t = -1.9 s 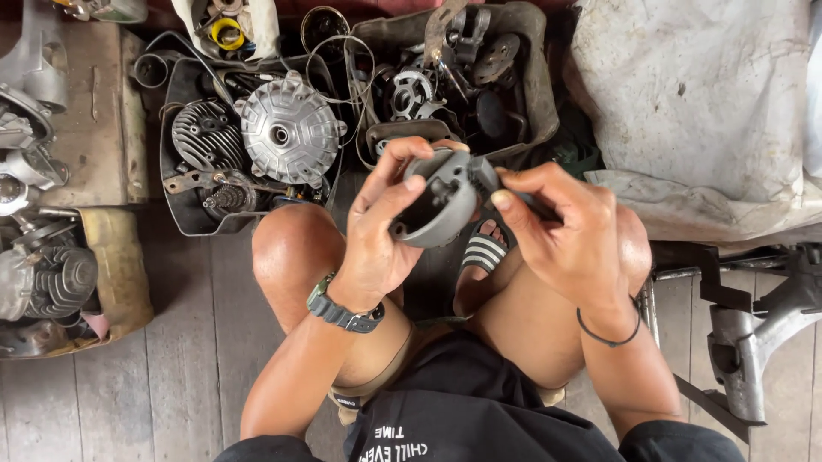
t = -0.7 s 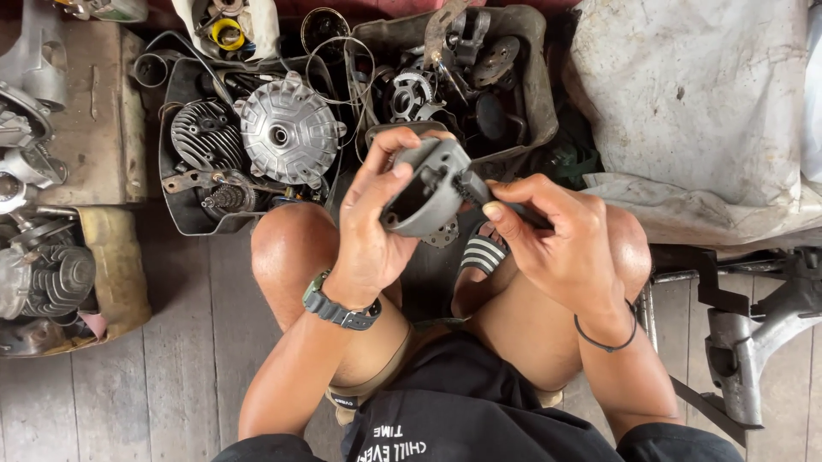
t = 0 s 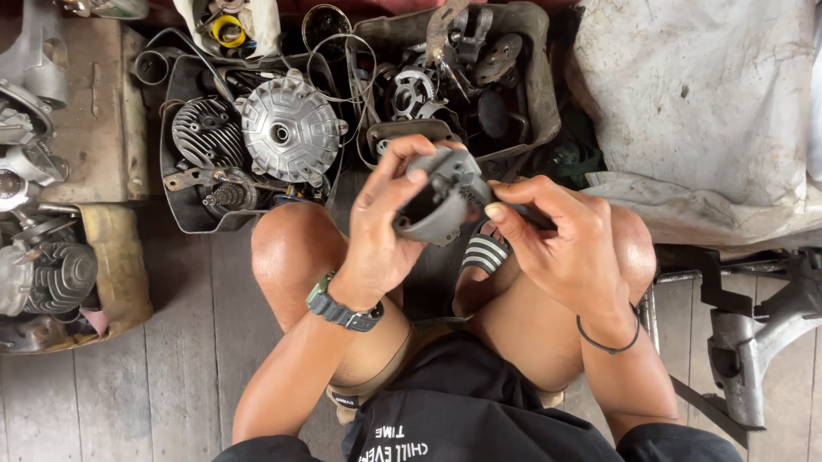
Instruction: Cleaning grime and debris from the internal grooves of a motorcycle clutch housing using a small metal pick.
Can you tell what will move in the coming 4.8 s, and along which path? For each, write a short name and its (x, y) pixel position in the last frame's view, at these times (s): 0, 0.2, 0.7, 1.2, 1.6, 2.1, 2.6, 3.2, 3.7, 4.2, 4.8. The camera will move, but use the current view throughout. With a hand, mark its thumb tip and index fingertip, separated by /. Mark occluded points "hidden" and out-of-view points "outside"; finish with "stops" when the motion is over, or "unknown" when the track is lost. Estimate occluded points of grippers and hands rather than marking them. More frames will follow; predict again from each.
gray metal housing: (439, 195) (432, 188) (442, 191) (443, 196) (436, 189) (445, 195) (436, 184) (439, 179) (448, 180) stops
left hand: (424, 176)/(430, 156) (414, 170)/(424, 153) (430, 172)/(438, 155) (425, 178)/(437, 157) (418, 175)/(426, 149) (428, 179)/(440, 156) (413, 169)/(424, 147) (416, 167)/(427, 143) (430, 167)/(440, 143) stops

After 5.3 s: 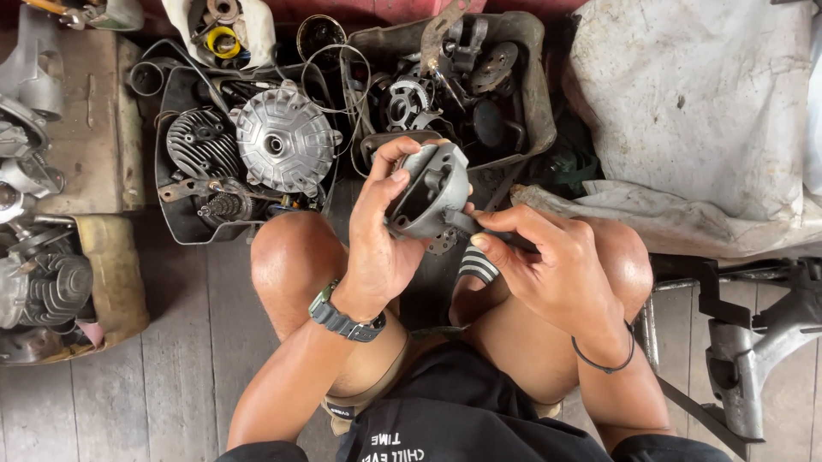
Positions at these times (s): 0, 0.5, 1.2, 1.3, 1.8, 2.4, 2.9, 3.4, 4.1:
gray metal housing: (428, 191) (435, 194) (428, 189) (426, 189) (400, 181) (427, 195) (433, 208) (422, 215) (410, 228)
small black-handled cleaning tool: (511, 237) (505, 241) (497, 248) (495, 249) (469, 254) (462, 253) (509, 236) (504, 238) (513, 233)
left hand: (405, 177)/(416, 154) (413, 182)/(424, 158) (402, 176)/(413, 150) (400, 176)/(409, 151) (372, 170)/(379, 147) (401, 182)/(417, 152) (406, 193)/(423, 164) (396, 203)/(412, 172) (382, 218)/(400, 184)
right hand: (478, 234)/(480, 225) (475, 238)/(474, 231) (470, 247)/(469, 238) (470, 250)/(466, 239) (455, 260)/(456, 246) (449, 256)/(448, 241) (470, 239)/(482, 224) (466, 242)/(475, 229) (480, 226)/(488, 220)

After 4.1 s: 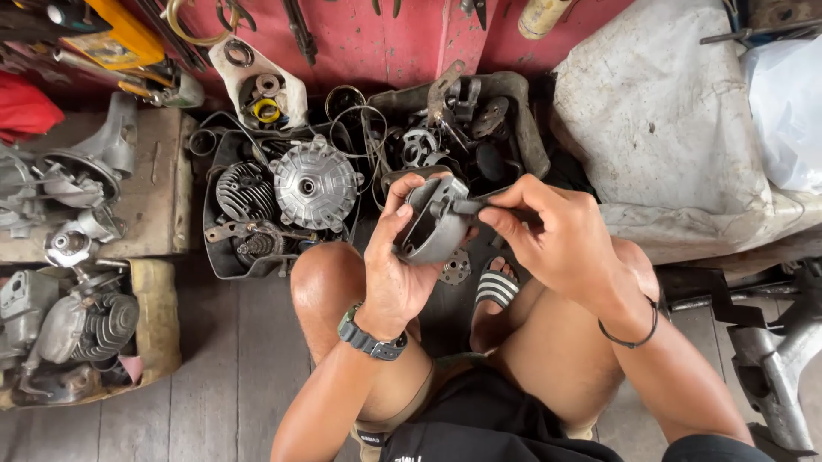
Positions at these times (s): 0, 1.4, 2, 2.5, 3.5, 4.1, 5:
gray metal housing: (432, 219) (431, 166) (448, 177) (449, 186) (469, 198) (459, 195) (456, 192)
small black-handled cleaning tool: (516, 214) (510, 200) (520, 180) (520, 174) (531, 142) (515, 150) (511, 148)
left hand: (409, 210)/(421, 185) (409, 156)/(422, 130) (430, 167)/(442, 143) (431, 175)/(444, 151) (447, 182)/(480, 146) (445, 172)/(468, 155) (440, 172)/(461, 154)
right hand: (489, 211)/(495, 207) (469, 196)/(474, 188) (483, 174)/(509, 193) (491, 155)/(519, 176) (488, 136)/(510, 150) (468, 173)/(494, 154) (463, 175)/(494, 152)

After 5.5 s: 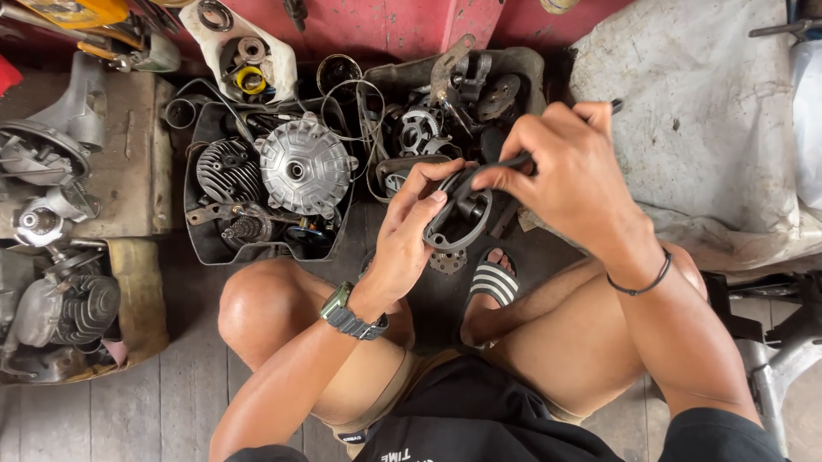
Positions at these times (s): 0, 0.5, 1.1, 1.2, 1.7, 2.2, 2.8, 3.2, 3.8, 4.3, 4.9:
small black-handled cleaning tool: (527, 159) (518, 175) (517, 165) (517, 169) (520, 162) (520, 167) (518, 173) (524, 163) (528, 159) (536, 156) (538, 154)
right hand: (473, 187)/(517, 160) (457, 200)/(504, 180) (462, 190)/(508, 169) (464, 197)/(510, 174) (464, 188)/(510, 167) (467, 194)/(509, 173) (460, 195)/(507, 175) (471, 190)/(515, 168) (475, 184)/(518, 164) (480, 183)/(523, 162) (481, 179)/(523, 160)

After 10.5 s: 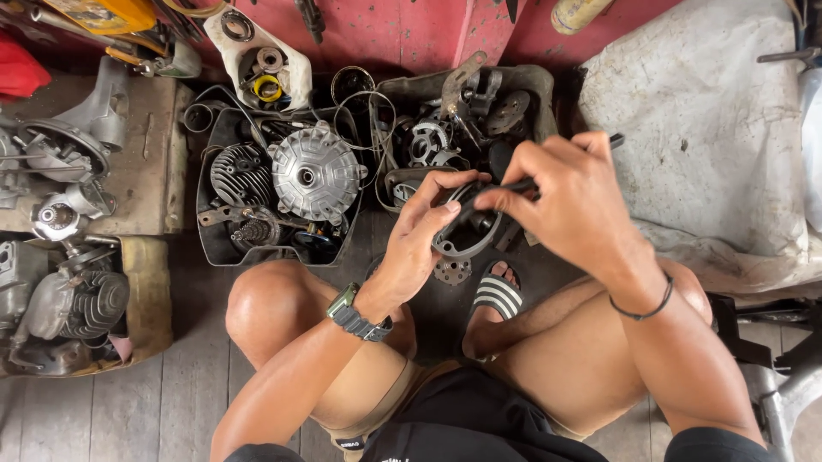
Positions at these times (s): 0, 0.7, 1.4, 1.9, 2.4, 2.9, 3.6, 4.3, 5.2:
gray metal housing: (467, 221) (468, 220) (466, 220) (466, 220) (463, 221) (475, 228) (484, 231) (479, 239) (477, 236)
small black-handled cleaning tool: (530, 182) (548, 172) (531, 185) (554, 166) (521, 192) (541, 191) (547, 199) (569, 188) (566, 188)
left hand: (456, 204)/(476, 182) (454, 204)/(479, 181) (454, 202)/(477, 181) (454, 203)/(478, 181) (450, 202)/(474, 179) (460, 208)/(485, 184) (469, 212)/(496, 189) (463, 219)/(491, 196) (460, 214)/(489, 193)
right hand: (475, 207)/(518, 187) (489, 193)/(531, 175) (473, 205)/(518, 187) (498, 185)/(538, 173) (468, 204)/(503, 196) (482, 205)/(520, 191) (491, 222)/(523, 201) (510, 197)/(544, 190) (502, 199)/(540, 188)

